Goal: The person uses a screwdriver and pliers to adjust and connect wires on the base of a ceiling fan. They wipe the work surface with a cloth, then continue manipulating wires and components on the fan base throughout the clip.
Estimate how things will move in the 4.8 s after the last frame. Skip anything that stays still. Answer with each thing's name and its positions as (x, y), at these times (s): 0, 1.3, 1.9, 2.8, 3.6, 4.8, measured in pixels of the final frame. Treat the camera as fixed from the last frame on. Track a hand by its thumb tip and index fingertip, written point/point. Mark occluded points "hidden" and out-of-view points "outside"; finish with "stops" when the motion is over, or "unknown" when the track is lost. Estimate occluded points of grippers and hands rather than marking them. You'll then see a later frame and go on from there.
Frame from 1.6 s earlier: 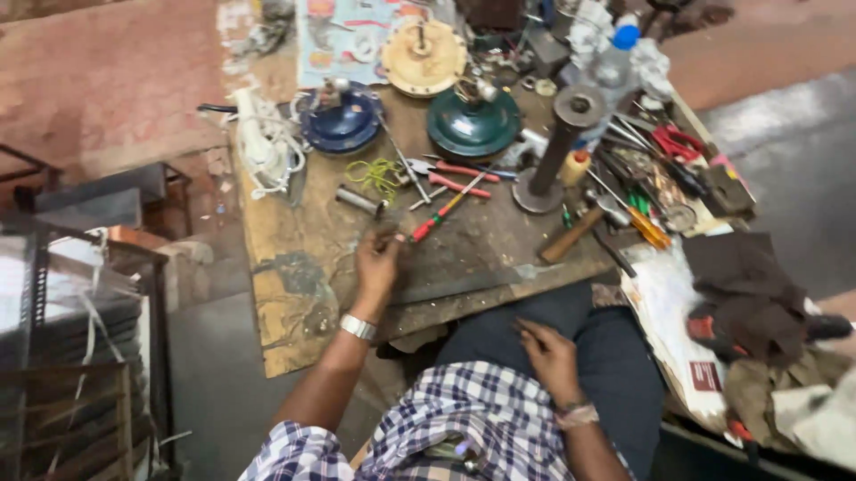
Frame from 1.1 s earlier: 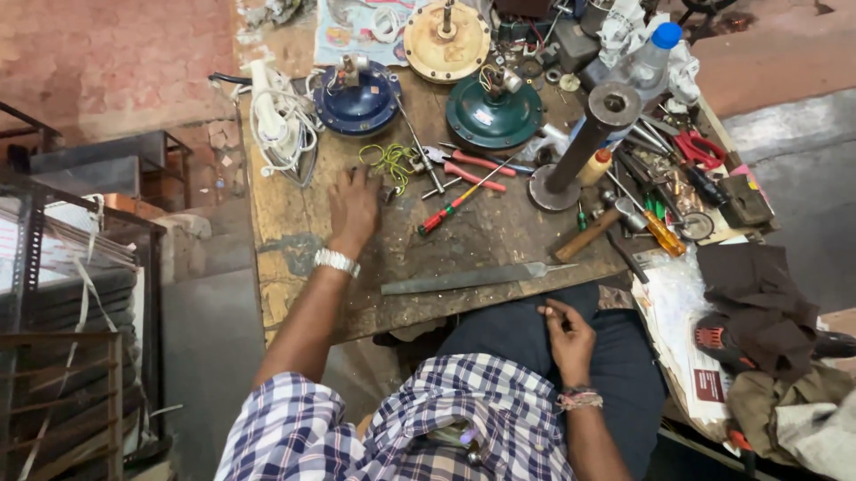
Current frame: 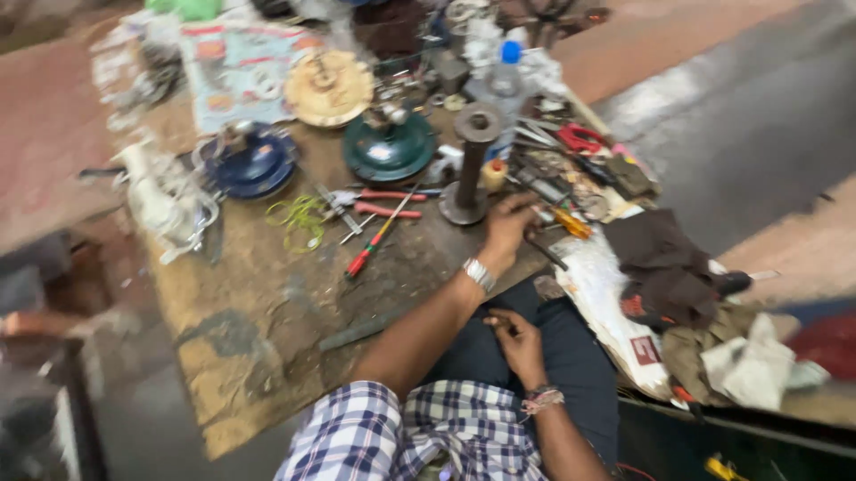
blue ceiling fan motor: (249, 160) (249, 160) (249, 160) (249, 160) (246, 197) (300, 287)
yellow-green wire bundle: (297, 218) (302, 150) (323, 115) stops
red-handled screwdriver: (372, 246) (372, 246) (372, 246) (372, 246) (372, 246) (418, 200)
left hand: (535, 208)/(536, 199) (283, 144)/(279, 150) (291, 252)/(285, 243) (257, 196)/(265, 203) (270, 220)/(253, 216) (280, 324)/(268, 286)
right hand: (497, 324)/(493, 312) (487, 318)/(484, 310) (481, 319)/(479, 311) (483, 319)/(481, 312) (333, 321)/(328, 286) (394, 249)/(383, 231)

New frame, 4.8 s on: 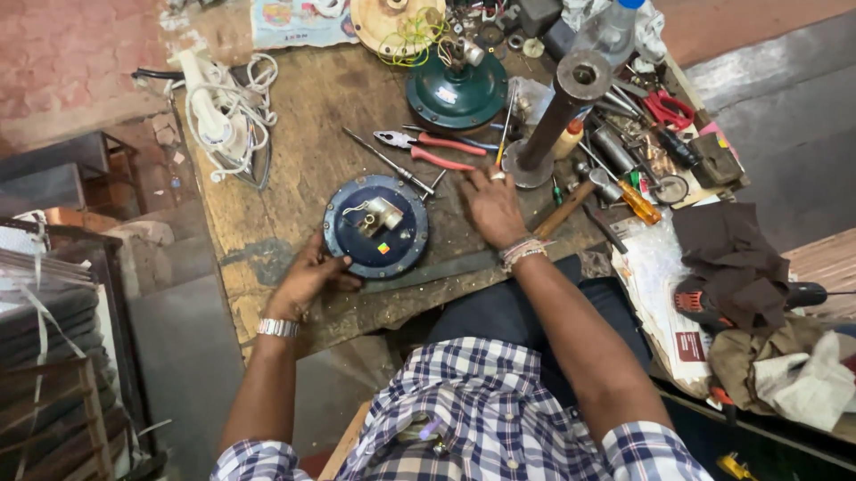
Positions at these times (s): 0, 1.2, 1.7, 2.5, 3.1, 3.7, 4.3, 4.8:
blue ceiling fan motor: (376, 227) (377, 233) (424, 235) (429, 208) (428, 210) (444, 218) stops
red-handled screwdriver: (500, 154) (502, 181) stops
metal T-handle wrench: (391, 163) (425, 171) (465, 191) stops
long flat metal file: (448, 269) (448, 269) (448, 269) (448, 277) (383, 270) (362, 254) stops
wooden-handled hammer: (567, 208) (567, 208) (567, 208) (567, 208) (567, 208) (567, 208) (589, 209) (623, 233)
left hand: (347, 261)/(335, 221) (349, 265)/(332, 222) (399, 261)/(379, 223) (378, 303)/(378, 284) (386, 217)/(377, 200) (411, 238)/(395, 235) (401, 241)/(384, 226) (400, 241)/(384, 226)
right hand: (466, 202)/(456, 182) (465, 173)/(460, 157) (486, 308)/(480, 291) (513, 292)/(509, 279) (520, 295)/(518, 281) (547, 231)/(556, 211) (525, 255)/(532, 229) (607, 262)/(605, 248)

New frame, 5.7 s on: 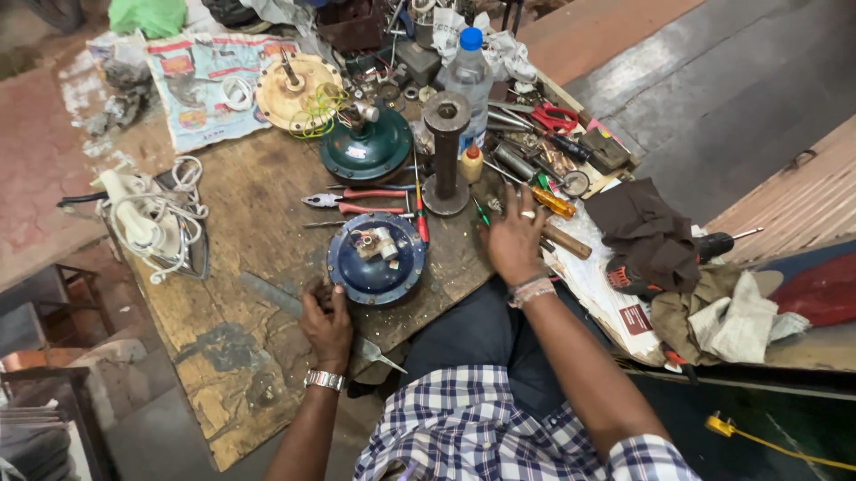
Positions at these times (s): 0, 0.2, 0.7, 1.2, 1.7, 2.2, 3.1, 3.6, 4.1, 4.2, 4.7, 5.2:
small green screwdriver: (483, 215) (476, 210) (442, 297) (468, 279) (470, 278) (469, 278) (464, 273) stops
left hand: (339, 288)/(322, 281) (338, 288)/(323, 280) (339, 273)/(318, 260) (383, 267)/(360, 240) (381, 266)/(365, 233) (369, 256)/(367, 244) (360, 250)/(357, 240) (350, 245)/(348, 233) (367, 262)/(351, 224) (357, 260)/(341, 223) (374, 263)/(349, 222) (383, 269)/(363, 256)
right hand: (484, 233)/(495, 226) (482, 222)/(492, 208) (455, 301)/(452, 286) (481, 284)/(478, 276) (482, 284)/(479, 275) (481, 283)/(478, 274) (479, 280)/(476, 271) stops

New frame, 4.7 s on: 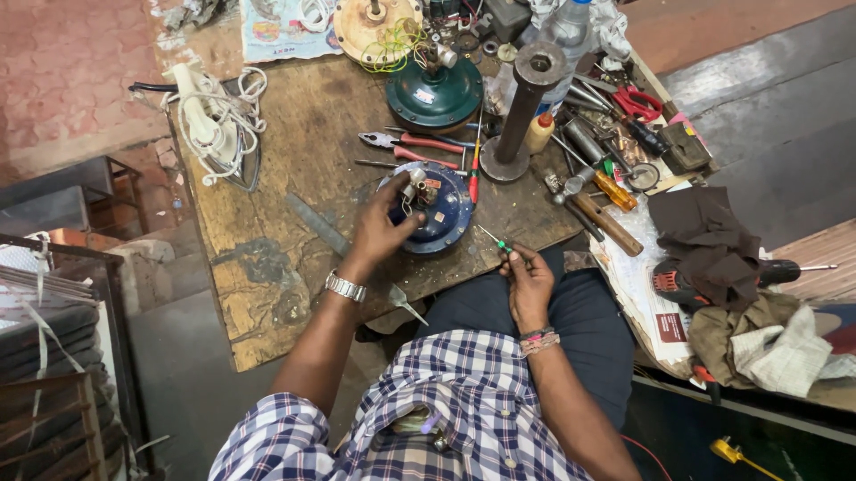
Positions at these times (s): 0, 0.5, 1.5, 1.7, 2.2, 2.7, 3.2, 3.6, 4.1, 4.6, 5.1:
small green screwdriver: (502, 244) (501, 244) (500, 244) (501, 244) (497, 211) stops
left hand: (421, 218)/(405, 172) (428, 225)/(413, 208) (388, 202)/(391, 207) (393, 208)/(395, 208) (422, 245)/(423, 226) (433, 246)/(428, 240) (432, 251)/(430, 233) (437, 241)/(435, 237) (427, 237)/(436, 234) (428, 237)/(429, 236) (431, 239)/(426, 235)
right hand: (513, 255)/(512, 246) (513, 255)/(512, 245) (513, 255)/(511, 245) (514, 253)/(513, 244) (496, 227)/(505, 207) (439, 236)/(434, 231) (443, 238)/(444, 230) (456, 233)/(451, 230) (444, 243)/(441, 243) (437, 247)/(435, 246) (431, 221)/(428, 227)

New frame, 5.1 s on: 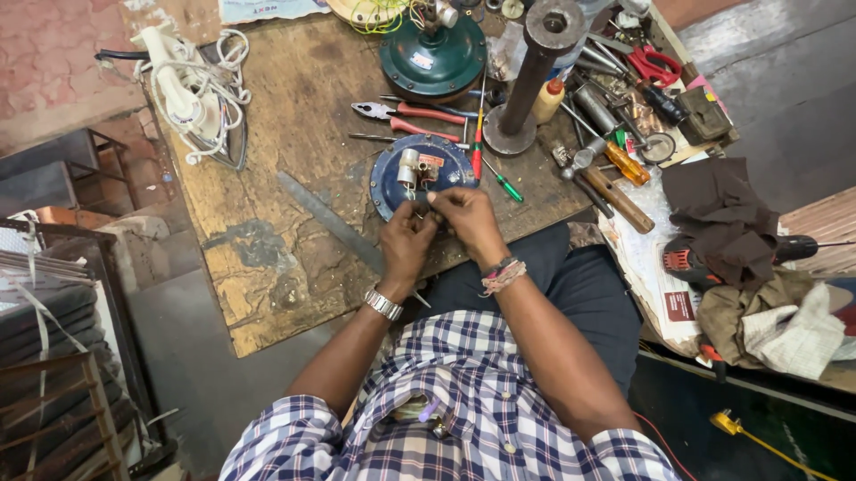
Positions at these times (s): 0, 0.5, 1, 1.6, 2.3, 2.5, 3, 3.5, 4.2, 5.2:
left hand: (433, 217)/(427, 212) (427, 214)/(430, 212) (426, 225)/(422, 217) (431, 226)/(425, 215) (422, 226)/(418, 217) (422, 224)/(419, 217) (429, 223)/(426, 215) (434, 219)/(432, 217) (427, 208)/(431, 224) (432, 197)/(435, 205)
right hand: (432, 198)/(429, 204) (435, 199)/(431, 202) (523, 186)/(525, 182) (537, 205)/(540, 200) (542, 212)/(545, 205) (540, 212)/(542, 206) (483, 218)/(487, 208) (444, 216)/(444, 211) (439, 226)/(439, 224) (446, 210)/(439, 219)

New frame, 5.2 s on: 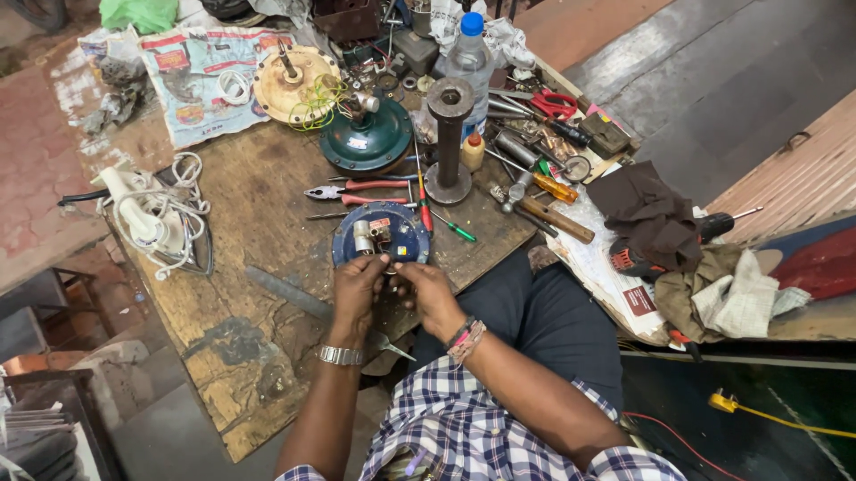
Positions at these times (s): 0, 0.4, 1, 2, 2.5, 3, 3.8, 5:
right hand: (401, 265)/(397, 275) (391, 267)/(387, 271) (400, 259)/(390, 255) (389, 271)/(384, 266) (389, 271)/(386, 268) (392, 269)/(386, 268) stops

